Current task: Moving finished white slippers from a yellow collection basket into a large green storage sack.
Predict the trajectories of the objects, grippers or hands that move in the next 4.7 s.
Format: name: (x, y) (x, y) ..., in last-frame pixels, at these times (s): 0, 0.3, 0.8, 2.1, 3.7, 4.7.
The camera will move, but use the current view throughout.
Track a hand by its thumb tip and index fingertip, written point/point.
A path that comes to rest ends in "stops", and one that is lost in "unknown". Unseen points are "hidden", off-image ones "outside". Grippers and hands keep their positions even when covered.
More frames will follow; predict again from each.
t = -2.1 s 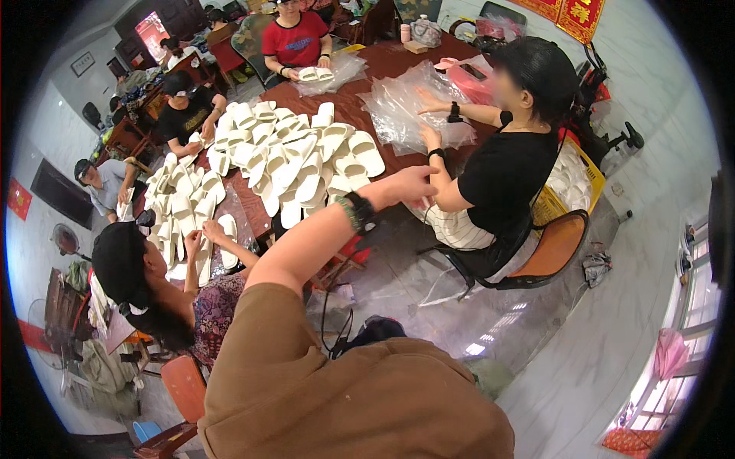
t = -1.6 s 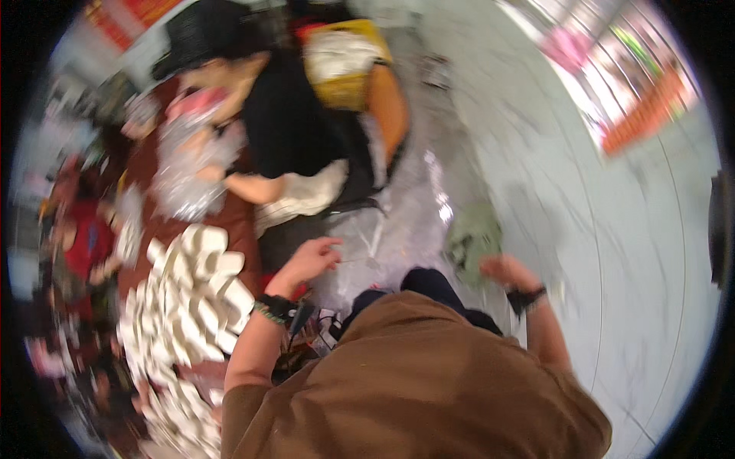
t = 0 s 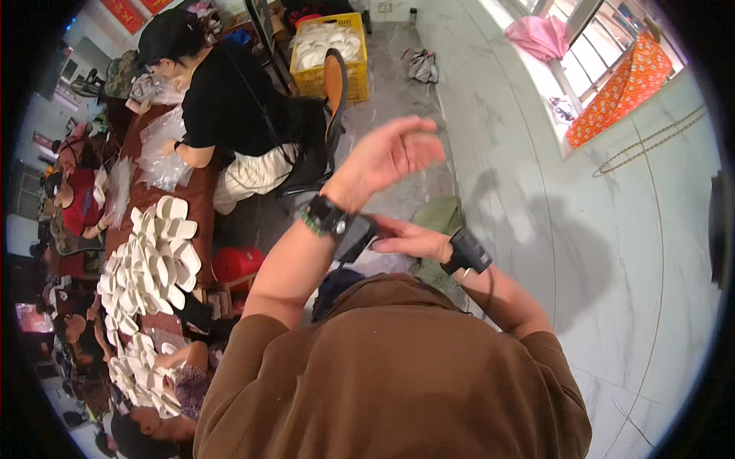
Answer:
empty green woven sack with frayed edge: (439, 229) (439, 229) (439, 229) (424, 189) (381, 61) (299, 38)
left hand: (418, 136)/(431, 144) (403, 162)/(398, 164) (378, 228)/(381, 224) (373, 201)/(383, 207) (396, 48)/(401, 44) (271, 10)/(264, 12)
right hand: (376, 246)/(361, 223) (362, 233)/(354, 235) (400, 257)/(398, 253) (523, 171)/(494, 159) (393, 17)/(386, 19) (339, 9)/(333, 13)

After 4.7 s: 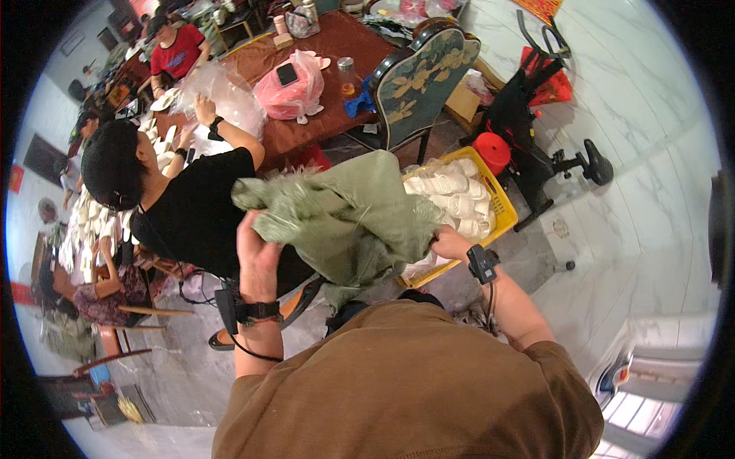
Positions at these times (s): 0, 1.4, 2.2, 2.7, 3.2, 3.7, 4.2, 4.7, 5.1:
empty green woven sack with frayed edge: (350, 218) (292, 145) (317, 139) (322, 169) (309, 158) (331, 167) (343, 155) (318, 169) (322, 170)
left hand: (261, 207)/(265, 188) (228, 157)/(224, 153) (316, 136)/(297, 108) (334, 232)/(335, 231) (304, 212)/(304, 210) (323, 183)/(310, 170) (299, 167)/(300, 164) (254, 167)/(256, 165) (289, 174)/(282, 176)
right hand: (436, 245)/(429, 235) (329, 86)/(326, 78) (323, 68)/(318, 72) (324, 65)/(318, 70) (307, 67)/(305, 71) (298, 78)/(296, 86) (308, 69)/(306, 78) (334, 94)/(335, 91) (322, 114)/(323, 109)

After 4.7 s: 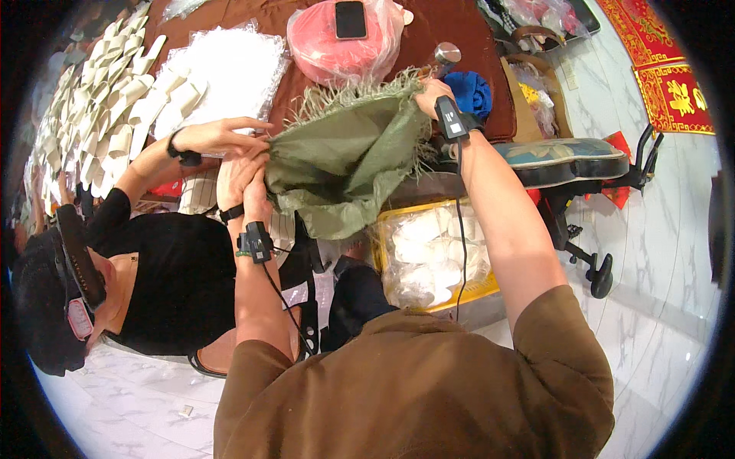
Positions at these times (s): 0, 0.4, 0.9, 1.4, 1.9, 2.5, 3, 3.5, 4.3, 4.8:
left hand: (262, 161)/(266, 154) (309, 182)/(297, 173) (346, 318)/(344, 317) (306, 402)/(299, 398) (304, 440)/(295, 430) (338, 339)/(339, 329) (370, 311)/(364, 305) (400, 311)/(381, 314) (416, 308)/(411, 312) (421, 325)/(417, 328)
right hand: (416, 94)/(419, 89) (388, 119)/(391, 107) (445, 327)/(442, 311) (469, 375)/(468, 371) (467, 384)/(465, 382) (478, 340)/(480, 336) (495, 296)/(498, 289) (503, 266)/(501, 258) (509, 238)/(507, 222) (501, 240)/(495, 225)

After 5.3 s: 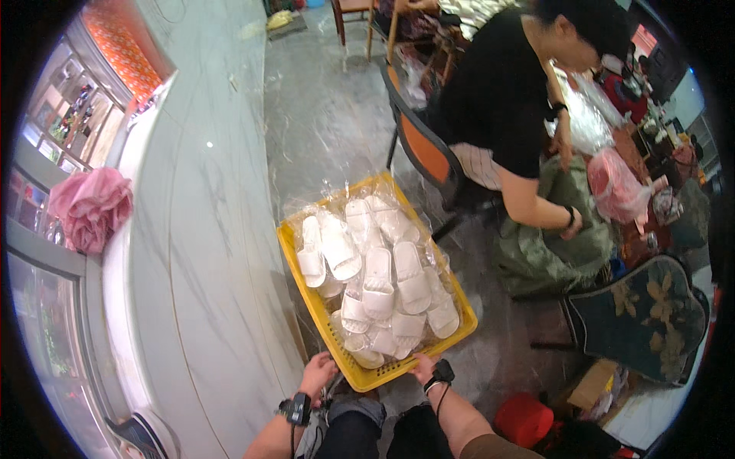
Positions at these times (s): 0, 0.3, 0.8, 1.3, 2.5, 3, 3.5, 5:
yellow plastic basket of white slippers: (377, 281) (377, 278) (378, 277) (387, 284) (397, 317) (402, 323) (414, 330) (393, 295)
left hand: (332, 363)/(328, 355) (354, 422)/(353, 415) outside outside outside (522, 453)/(517, 449) (483, 439)/(480, 432) (436, 401)/(429, 398)
right hand: (415, 355)/(424, 347) (413, 347)/(412, 344) (412, 343)/(412, 337) (424, 349)/(418, 346) (438, 390)/(435, 374) (441, 385)/(432, 381) (445, 376)/(437, 376) (392, 170)/(394, 168)

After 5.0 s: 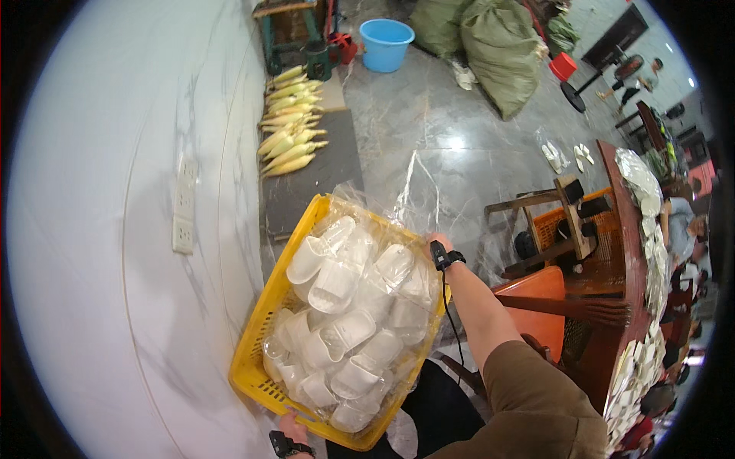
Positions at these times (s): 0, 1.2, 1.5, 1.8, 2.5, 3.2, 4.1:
yellow plastic basket of white slippers: (342, 321) (436, 142) (474, 120) (504, 98) (502, 107) (496, 123) (512, 148)
left hand: (293, 414)/(291, 407) (296, 215)/(305, 204) (349, 143)/(353, 128) (398, 85)/(400, 73) (443, 53)/(443, 56) (457, 72)/(452, 79) (493, 112)/(490, 118)
right hand: (427, 244)/(429, 244) (541, 132)/(539, 138) (562, 131)/(559, 136) (588, 127)/(585, 131) (589, 131)/(590, 135) (565, 149)/(563, 154) (505, 160)/(497, 162)

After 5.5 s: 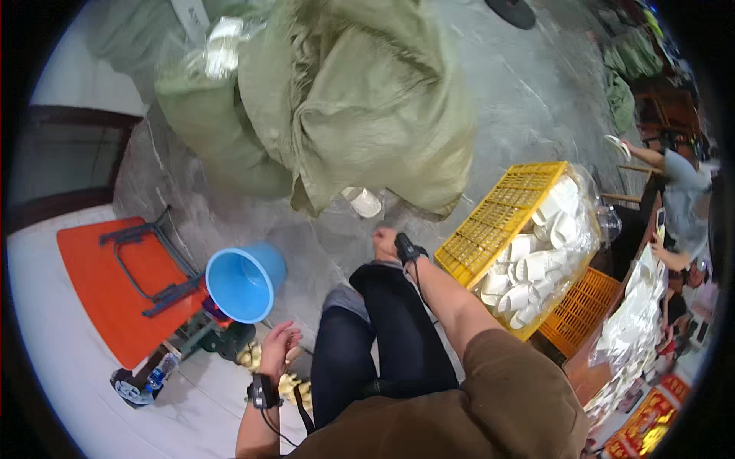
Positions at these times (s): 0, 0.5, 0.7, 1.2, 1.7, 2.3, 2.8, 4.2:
pair of white slippers in clear bag: (363, 202) (363, 202) (330, 185) (337, 199) (350, 224) (623, 372) (662, 369) hidden
left hand: (289, 331)/(292, 323) (269, 337)/(271, 335) (266, 335)/(269, 333) (273, 328)/(274, 323) (265, 317)/(267, 309) (340, 246)/(347, 236) (441, 295)/(444, 282) (529, 254)/(507, 228)
right hand: (371, 239)/(373, 239) (367, 213)/(368, 208) (377, 220)/(377, 217) (383, 209)/(384, 208) (370, 256)/(372, 255) (550, 325)/(558, 331) (670, 367)/(674, 377) (551, 288)/(551, 303)

